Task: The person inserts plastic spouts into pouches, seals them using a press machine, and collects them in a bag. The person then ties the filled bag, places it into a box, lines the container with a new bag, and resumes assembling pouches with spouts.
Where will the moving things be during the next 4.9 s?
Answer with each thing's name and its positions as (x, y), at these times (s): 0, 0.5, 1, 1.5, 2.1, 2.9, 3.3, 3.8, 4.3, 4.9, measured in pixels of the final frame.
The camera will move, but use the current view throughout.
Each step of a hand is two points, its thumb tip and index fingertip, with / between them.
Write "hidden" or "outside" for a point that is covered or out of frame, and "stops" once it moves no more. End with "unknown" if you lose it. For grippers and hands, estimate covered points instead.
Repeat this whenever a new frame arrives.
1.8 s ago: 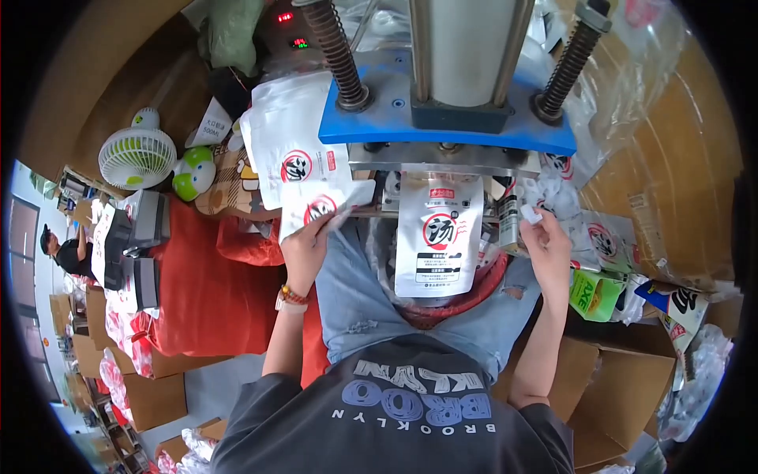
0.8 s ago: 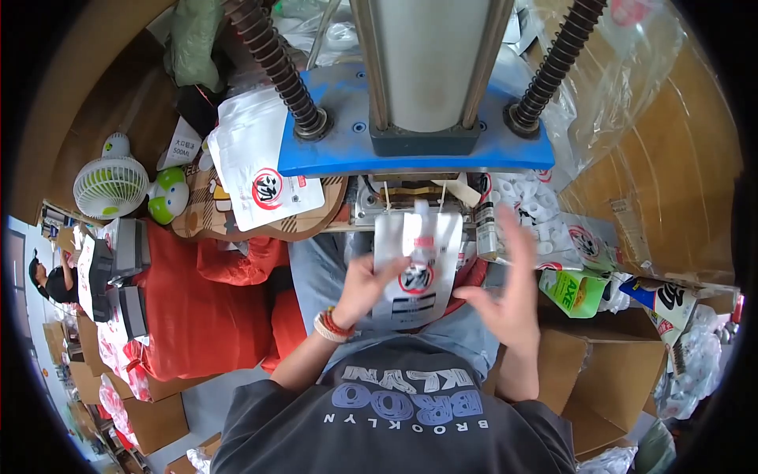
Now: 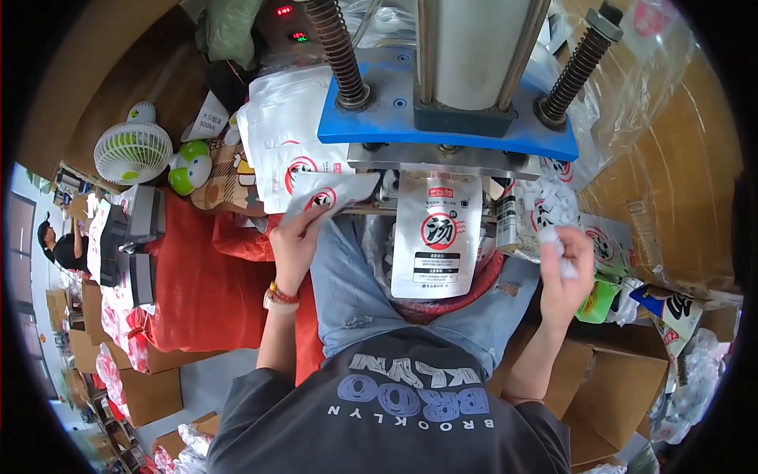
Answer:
white printed pouch: (326, 198) (378, 250) (442, 255) (433, 229) (433, 229) hidden hidden hidden hidden hidden
white printed pouch: (306, 164) (306, 164) (306, 164) (293, 188) (380, 263) (433, 266) (438, 234) (436, 233) (436, 233) hidden
white printed pouch: hidden hidden hidden hidden (300, 163) (300, 163) (300, 163) (317, 201) (368, 251) (434, 244)
white plastic spout: (445, 185) (457, 200) hidden hidden hidden hidden hidden hidden hidden hidden
white plastic spout: (550, 239) (461, 281) (445, 188) hidden hidden hidden hidden hidden hidden hidden
white plastic spout: (567, 270) (569, 273) (571, 277) (540, 297) (501, 277) (448, 250) hidden hidden hidden hidden
white plastic spout: hidden hidden hidden hidden hidden hidden hidden (534, 245) (465, 280) (439, 173)
left hand: (321, 222)/(325, 209) (354, 267)/(366, 256) (429, 242)/(432, 240) (360, 216)/(325, 174) (370, 286)/(387, 268) (427, 275)/(429, 270) (429, 205)/(430, 205) (316, 227)/(319, 216) (358, 288)/(369, 273) (418, 218)/(423, 230)
right hand: (536, 249)/(547, 235) (461, 304)/(471, 282) (531, 261)/(551, 240) (532, 305)/(530, 272) (432, 318)/(441, 286) (459, 274)/(474, 229) (536, 231)/(545, 222) (517, 259)/(527, 243) (478, 296)/(484, 283) (518, 283)/(528, 263)

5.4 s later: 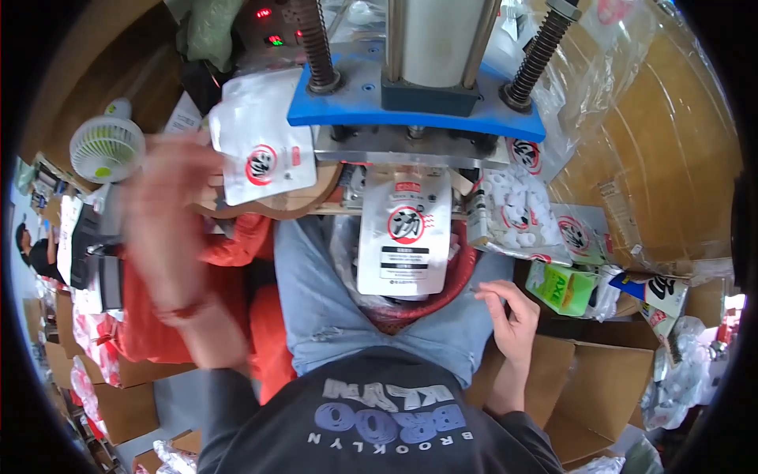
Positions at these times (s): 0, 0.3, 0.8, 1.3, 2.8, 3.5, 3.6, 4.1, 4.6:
white printed pouch: (269, 164) (269, 164) (269, 164) (269, 164) (354, 244) (405, 225) (405, 227) (405, 227) hidden
white printed pouch: hidden hidden hidden hidden (266, 157) (266, 157) (266, 157) (311, 224) (407, 249)
white plastic spout: hidden hidden hidden hidden hidden hidden (497, 240) (433, 263) (411, 186)
right hand: (484, 295)/(480, 287) (467, 307)/(464, 297) (520, 282)/(522, 269) (508, 221)/(514, 201) (408, 306)/(402, 287) (501, 236)/(505, 230) (501, 245)/(503, 236) (428, 279)/(442, 261) (464, 257)/(495, 211)

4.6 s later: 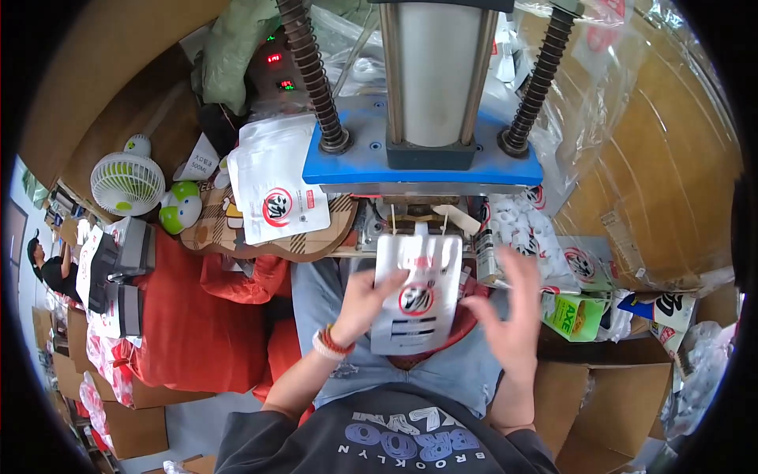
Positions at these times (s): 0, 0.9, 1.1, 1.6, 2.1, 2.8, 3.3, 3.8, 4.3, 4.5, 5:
white printed pouch: (416, 294) (399, 271) (399, 271) hidden hidden hidden hidden hidden hidden hidden hidden
white printed pouch: (285, 206) (325, 273) (366, 325) (413, 268) (416, 271) hidden hidden hidden hidden hidden hidden
white printed pouch: hidden (285, 211) (285, 211) (285, 211) (293, 228) (420, 291) (414, 266) (417, 269) hidden hidden hidden
white printed pouch: hidden hidden hidden hidden hidden (284, 203) (284, 203) (316, 254) (415, 292) (419, 277) (418, 272)
white plastic spout: hidden (444, 324) (390, 358) (414, 206) hidden hidden hidden hidden hidden hidden hidden
white plastic spout: hidden hidden hidden hidden (507, 277) (430, 274) hidden hidden hidden hidden hidden
white plastic spout: hidden hidden hidden hidden hidden hidden hidden (500, 311) (441, 282) (419, 211) hidden
left hand: (402, 274)/(406, 275) (318, 300)/(329, 284) (351, 341)/(365, 326) (405, 245)/(410, 244) (317, 265)/(309, 233) (407, 308)/(411, 298) (390, 237)/(385, 233) (313, 281)/(318, 264) (408, 302)/(411, 296) (410, 256)/(415, 258) (326, 237)/(303, 200)
right hand: (470, 298)/(498, 254) (438, 332)/(448, 314) (402, 373)/(397, 364) (523, 252)/(532, 231) (508, 287)/(508, 272) (447, 313)/(459, 273) (510, 276)/(508, 270) (479, 321)/(496, 296) (440, 311)/(453, 271) (509, 268)/(529, 230) (512, 250)/(513, 237)

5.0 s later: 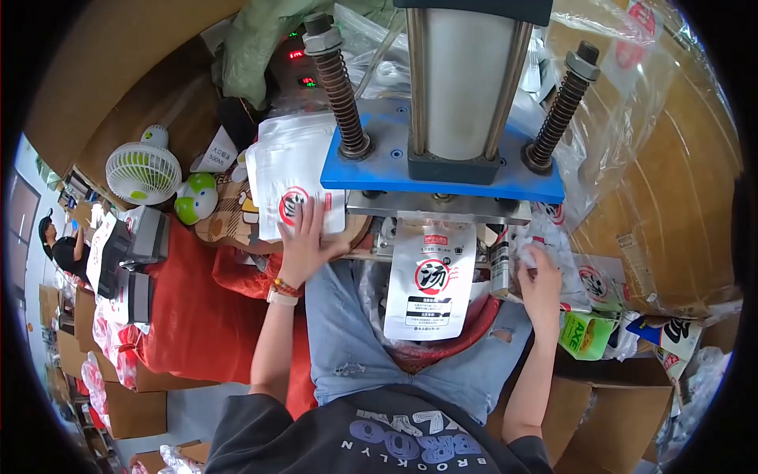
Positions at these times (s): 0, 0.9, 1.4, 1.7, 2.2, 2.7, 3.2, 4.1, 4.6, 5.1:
white printed pouch: (302, 205) (429, 305) (432, 280) (432, 280) (432, 280) hidden hidden hidden hidden hidden
white printed pouch: hidden (301, 204) (289, 201) (316, 256) (414, 341) (432, 281) (430, 281) hidden hidden hidden
white printed pouch: hidden hidden hidden (300, 204) (300, 204) (300, 204) (334, 251) (431, 281) (430, 283) hidden
white printed pouch: hidden hidden hidden hidden hidden hidden (300, 201) (300, 201) (325, 255) (428, 321)
white plastic spout: (527, 256) (440, 242) (440, 246) (440, 248) (441, 254) hidden hidden hidden hidden hidden
white plastic spout: hidden hidden hidden (518, 309) (448, 335) hidden hidden hidden hidden hidden
white plastic spout: hidden hidden hidden hidden hidden hidden hidden hidden (490, 305) (449, 275)
left hand: (341, 239)/(320, 200) (427, 284)/(431, 283) (350, 226)/(331, 200) (320, 277)/(326, 261) (405, 346)/(411, 336) (416, 248)/(413, 241) (324, 275)/(329, 259) (423, 254)/(423, 246) (327, 279)/(337, 263) (416, 312)/(420, 303)
right hand: (527, 265)/(529, 251) (508, 294)/(531, 257) (517, 298)/(518, 287) (504, 319)/(520, 303) (440, 358)/(451, 322) (516, 270)/(520, 259) (511, 312)/(519, 290) (512, 283)/(517, 276) (474, 317)/(489, 297) (464, 319)/(481, 274)

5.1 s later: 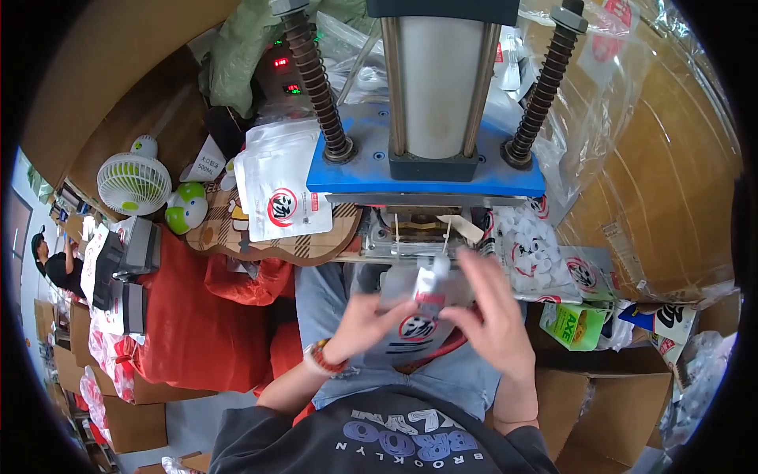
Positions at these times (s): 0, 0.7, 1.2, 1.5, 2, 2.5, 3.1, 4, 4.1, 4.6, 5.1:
white printed pouch: (415, 314) (418, 263) (418, 263) hidden hidden hidden hidden hidden hidden hidden hidden
white printed pouch: (289, 206) (304, 220) (376, 312) (417, 296) (419, 278) (419, 278) hidden hidden hidden hidden hidden
white printed pouch: hidden hidden (289, 206) (289, 206) (289, 208) (316, 279) (408, 319) (419, 262) (419, 262) (419, 262) hidden
white printed pouch: hidden hidden hidden hidden hidden (286, 203) (286, 203) (305, 243) (317, 253) (398, 311) (416, 279)
white plastic spout: hidden (513, 266) (423, 346) (424, 234) hidden hidden hidden hidden hidden hidden hidden
white plastic spout: hidden hidden hidden hidden hidden (536, 285) (439, 320) (433, 265) (432, 259) (428, 231) hidden
white plastic spout: hidden hidden hidden hidden hidden hidden hidden (507, 276) (511, 282) (441, 307) (418, 216)
left hand: (405, 310)/(410, 301) (325, 261)/(313, 225) (362, 330)/(378, 317) (411, 281)/(415, 278) (333, 232)/(307, 201) (317, 304)/(320, 284) (391, 325)/(399, 314) (313, 273)/(314, 252) (312, 281)/(317, 266) (389, 325)/(404, 311) (406, 260)/(412, 260)
right hand: (452, 313)/(466, 268) (505, 277)/(513, 270) (418, 356)/(415, 326) (494, 281)/(508, 245) (486, 286)/(503, 272) (522, 290)/(527, 274) (434, 336)/(431, 304) (500, 290)/(508, 274) (495, 290)/(505, 271) (436, 322)/(436, 308) (521, 257)/(529, 236)

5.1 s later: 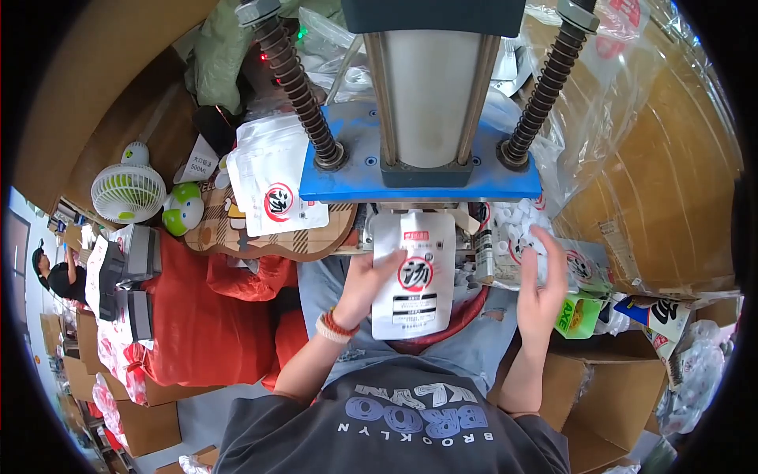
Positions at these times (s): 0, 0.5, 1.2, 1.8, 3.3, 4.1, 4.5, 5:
white printed pouch: (285, 200) (287, 209) (400, 326) (414, 271) hidden hidden hidden hidden
white printed pouch: hidden hidden hidden hidden (284, 204) (407, 310) (413, 273) (410, 277)
white printed pouch: hidden hidden hidden hidden hidden (283, 204) (283, 204) (304, 253)
white plastic spout: (413, 212) (415, 225) (420, 252) hidden hidden hidden hidden hidden
white plastic spout: hidden (506, 272) (431, 322) hidden hidden hidden hidden hidden
white plastic spout: hidden hidden hidden hidden (523, 249) (428, 295) hidden hidden
left hand: (403, 257)/(409, 256) (328, 251)/(304, 215) (388, 327)/(396, 317) (337, 222)/(319, 197) (331, 231)/(312, 204) (402, 312)/(408, 307) (404, 239)/(408, 238) (308, 273)/(316, 256)
right hand: (517, 256)/(525, 234) (492, 286)/(501, 268) (425, 346)/(433, 308) (498, 285)/(501, 276) (520, 256)/(527, 245) (442, 319)/(439, 286) (510, 272)/(513, 267) (502, 298)/(520, 278)

